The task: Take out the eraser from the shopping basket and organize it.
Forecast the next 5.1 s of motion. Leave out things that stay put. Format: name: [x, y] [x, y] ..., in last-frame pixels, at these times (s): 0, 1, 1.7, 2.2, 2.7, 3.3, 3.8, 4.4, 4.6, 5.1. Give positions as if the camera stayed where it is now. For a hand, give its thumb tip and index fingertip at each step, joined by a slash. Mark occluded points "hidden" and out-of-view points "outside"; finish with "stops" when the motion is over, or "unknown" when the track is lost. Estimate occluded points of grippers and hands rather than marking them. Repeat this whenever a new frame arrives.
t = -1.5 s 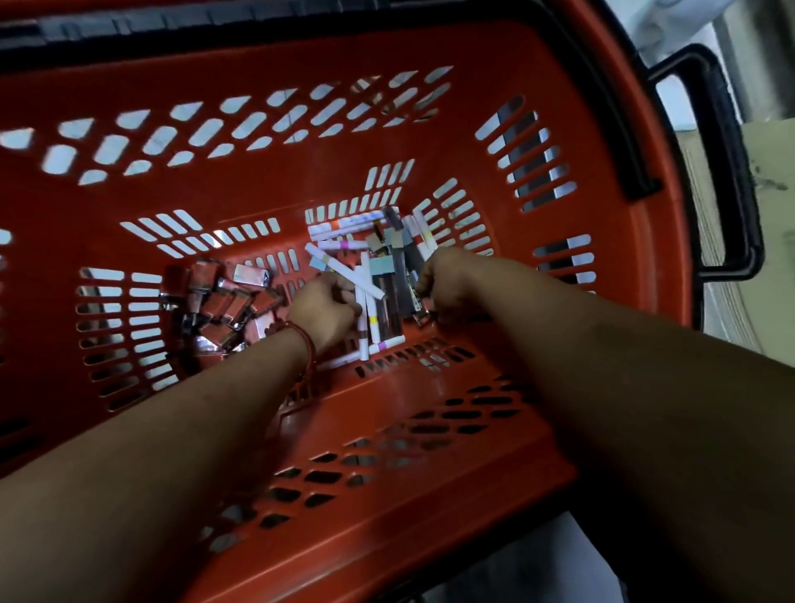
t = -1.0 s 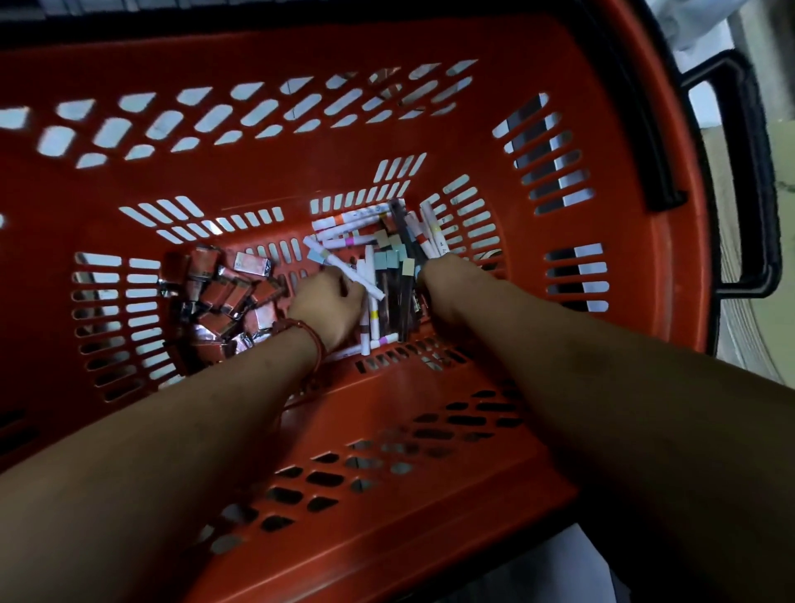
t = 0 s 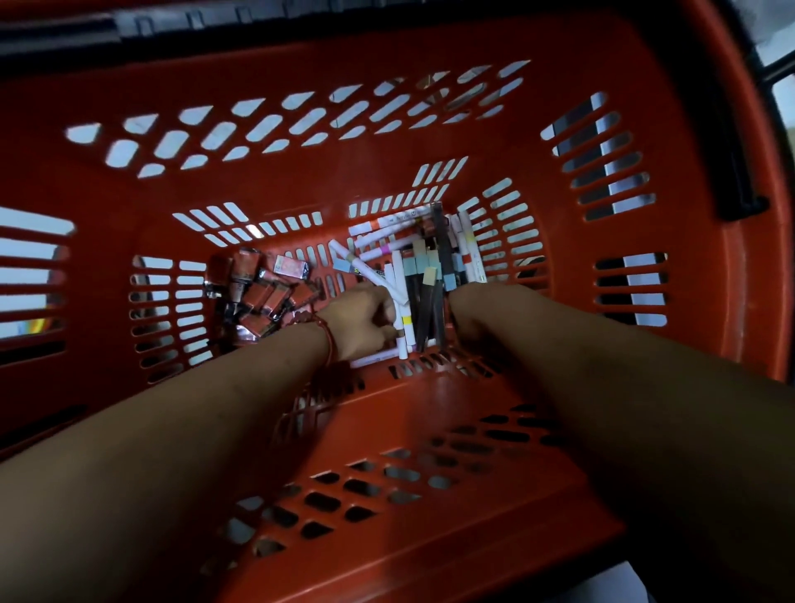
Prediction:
bunch of white pens and pencil lead cases: [414, 280] [395, 285] [407, 282] [402, 287] [399, 293] [400, 296] [410, 300] [391, 307] stops
left hand: [388, 325]/[388, 319] [319, 303]/[312, 259] [394, 318]/[392, 284] [361, 305]/[348, 282] [378, 295]/[348, 252] [384, 321]/[369, 285] [383, 328]/[395, 312] [346, 276]/[334, 283] [296, 304]/[298, 307] [337, 289]/[323, 278]
right hand: [465, 341]/[453, 317] [432, 263]/[407, 239] [418, 282]/[413, 273] [429, 307]/[421, 284] [437, 292]/[427, 274] [439, 291]/[431, 278] [443, 262]/[445, 261] [422, 261]/[410, 263] [450, 297]/[425, 283] [433, 286]/[439, 278]

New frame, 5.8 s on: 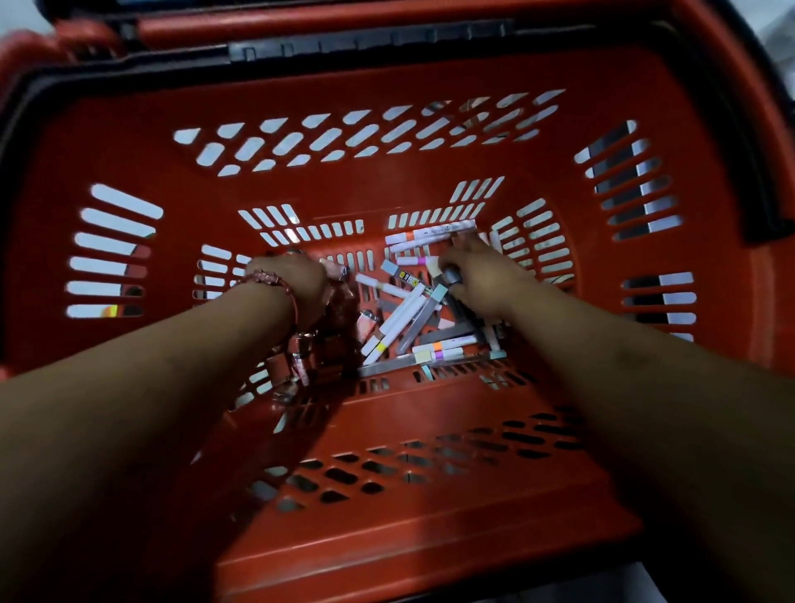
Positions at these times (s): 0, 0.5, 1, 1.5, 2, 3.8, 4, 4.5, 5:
bunch of white pens and pencil lead cases: [419, 311] [419, 311] [419, 311] [419, 311] [419, 311] [419, 311] [450, 316] [442, 319] [433, 314]
left hand: [337, 291]/[326, 286] [362, 275]/[331, 271] [390, 343]/[384, 339] [372, 266]/[366, 273] [294, 270]/[281, 259] [371, 304]/[360, 287] [410, 361]/[432, 325] [418, 374]/[438, 340] [410, 370]/[425, 346]
right hand: [454, 285]/[441, 266] [453, 296]/[446, 267] [441, 278]/[446, 256] [390, 292]/[383, 281] [460, 255]/[447, 241] [477, 287]/[468, 265] [493, 299]/[486, 285] [494, 342]/[480, 319] [473, 331]/[478, 327]

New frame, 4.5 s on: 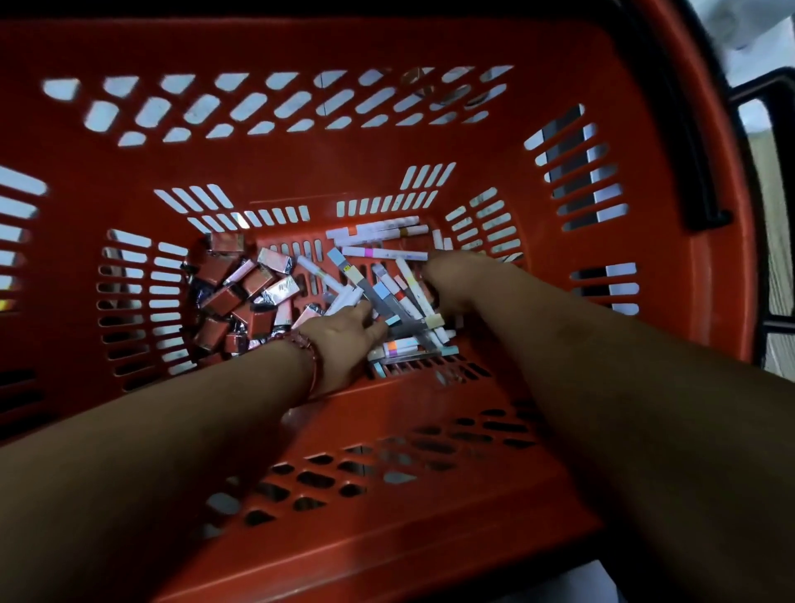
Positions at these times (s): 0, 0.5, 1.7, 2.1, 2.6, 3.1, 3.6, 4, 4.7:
bunch of white pens and pencil lead cases: [390, 298] [382, 293] [373, 338] [357, 313] [383, 296] [395, 295] [392, 296] [391, 285] [399, 287]
left hand: [369, 356]/[390, 320] [360, 352]/[376, 327] [330, 313]/[338, 262] [230, 317]/[237, 277] [318, 384]/[334, 343] [352, 371]/[345, 368] [410, 372]/[395, 350] [379, 358]/[377, 348] [386, 322]/[369, 235]
right hand: [446, 321]/[433, 297] [426, 310]/[430, 306] [318, 284]/[322, 277] [330, 349]/[296, 327] [411, 305]/[388, 291] [441, 274]/[413, 263] [444, 296]/[438, 284] [437, 263]/[421, 250] [432, 275]/[429, 261]

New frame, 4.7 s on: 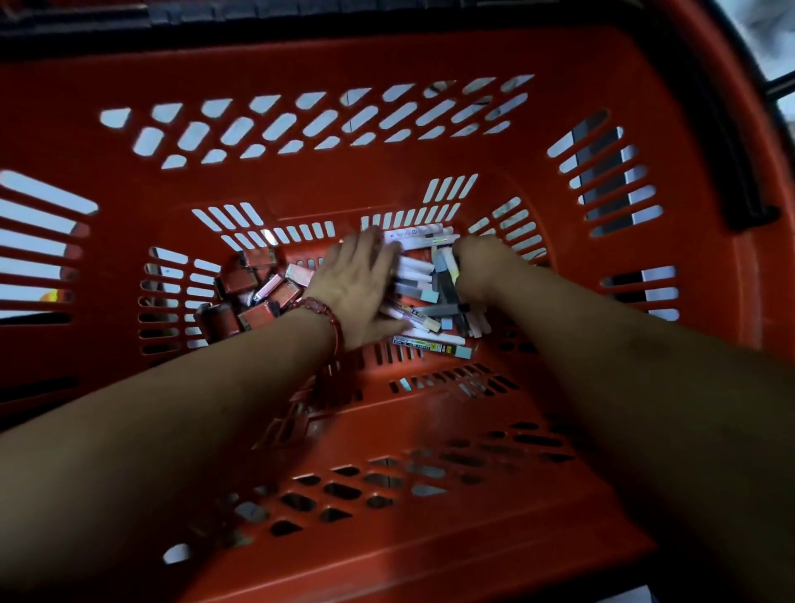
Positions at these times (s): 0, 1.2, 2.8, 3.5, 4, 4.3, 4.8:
bunch of white pens and pencil lead cases: [425, 288] [410, 297] [421, 307] [418, 308] [415, 320] [418, 325] [426, 339]
left hand: [411, 324]/[395, 237] [345, 310]/[356, 255] [394, 348]/[380, 347] [404, 350]/[404, 352] [385, 336]/[357, 322] [420, 364]/[409, 361] [377, 335]/[349, 321]
right hand: [458, 277]/[455, 262] [436, 324]/[438, 272] [450, 263]/[426, 225] [451, 289]/[430, 250] [422, 292]/[396, 251] [408, 295]/[384, 261] [410, 304]/[392, 296]

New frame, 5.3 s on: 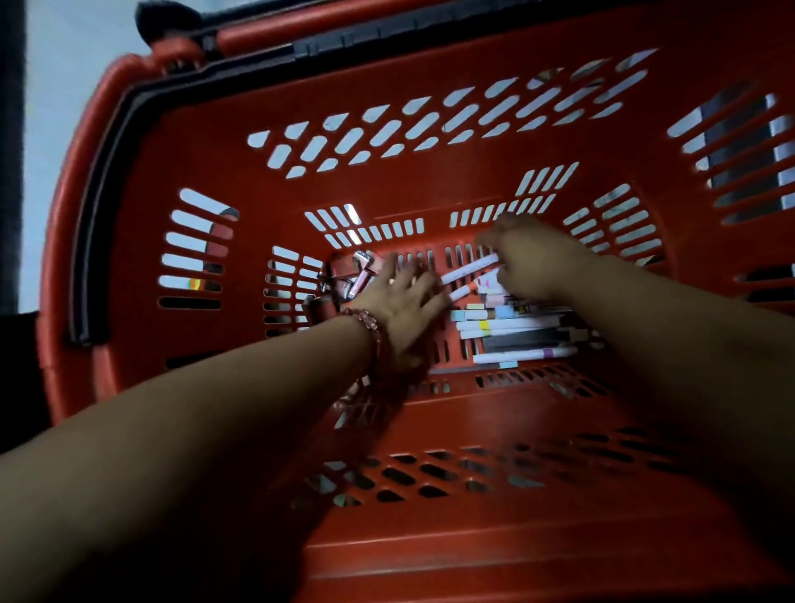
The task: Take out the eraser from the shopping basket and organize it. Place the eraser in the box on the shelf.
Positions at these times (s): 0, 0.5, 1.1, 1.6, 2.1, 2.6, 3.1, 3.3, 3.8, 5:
bunch of white pens and pencil lead cases: [509, 321] [505, 311] [503, 303] stops
handful of red-sleeved erasers: [354, 286] [350, 297] [344, 292] [342, 251] [351, 229] [375, 204] hidden hidden hidden hidden
left hand: [424, 359]/[446, 286] [372, 369]/[411, 296] [366, 325]/[389, 284] [369, 275]/[383, 247] [368, 264]/[397, 233] [385, 221]/[408, 191] [577, 66]/outside unknown
right hand: [497, 273]/[477, 244] [450, 294]/[432, 271] [432, 322]/[413, 312] [429, 298]/[407, 291] [428, 266]/[414, 269] [459, 235]/[443, 240] [657, 98]/[613, 102] unknown

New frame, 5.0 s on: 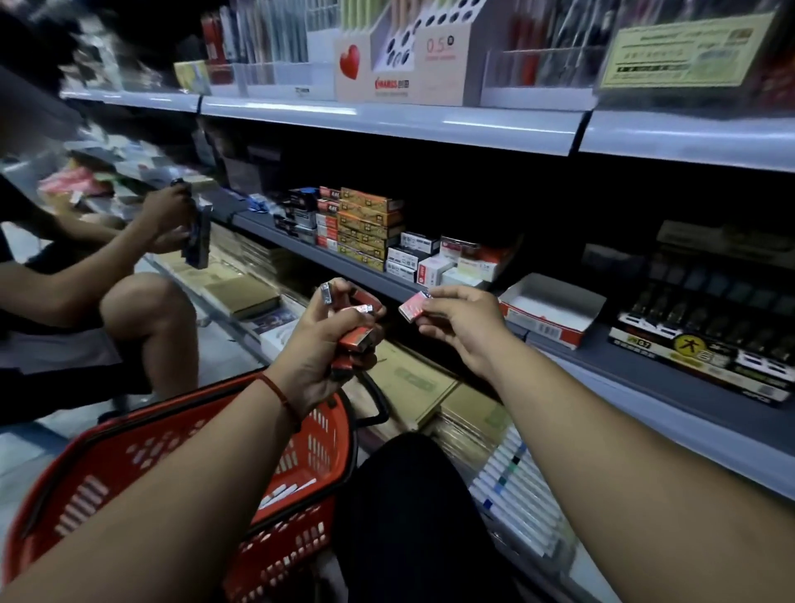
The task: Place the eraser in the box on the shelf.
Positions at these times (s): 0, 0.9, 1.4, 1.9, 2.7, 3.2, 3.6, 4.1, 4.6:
handful of red-sleeved erasers: [353, 333] [392, 310] [404, 269] [451, 269] [473, 288] [471, 295] [475, 298] [468, 307] [475, 308]
red-sleeved eraser: [415, 306] [442, 289] [454, 297] [513, 263] [533, 308] [528, 293] [521, 300] [522, 291] [522, 291]
red-sleeved eraser: hidden hidden hidden [469, 252] [488, 265] [490, 274] [494, 275] [493, 284] [542, 280]
left hand: [374, 322]/[353, 289] [415, 297]/[396, 264] [424, 261]/[411, 235] [472, 262]/[460, 242] [492, 282]/[489, 265] [492, 289]/[487, 271] [497, 294]/[488, 273] [491, 306]/[493, 285] [499, 305]/[498, 279]
right hand: [421, 308]/[424, 299] [437, 292]/[438, 281] [446, 298]/[448, 288] [514, 274]/[516, 267] [542, 310]/[538, 306] [532, 312]/[535, 306] [527, 327]/[525, 313] [515, 284]/[513, 277] [540, 280]/[547, 282]

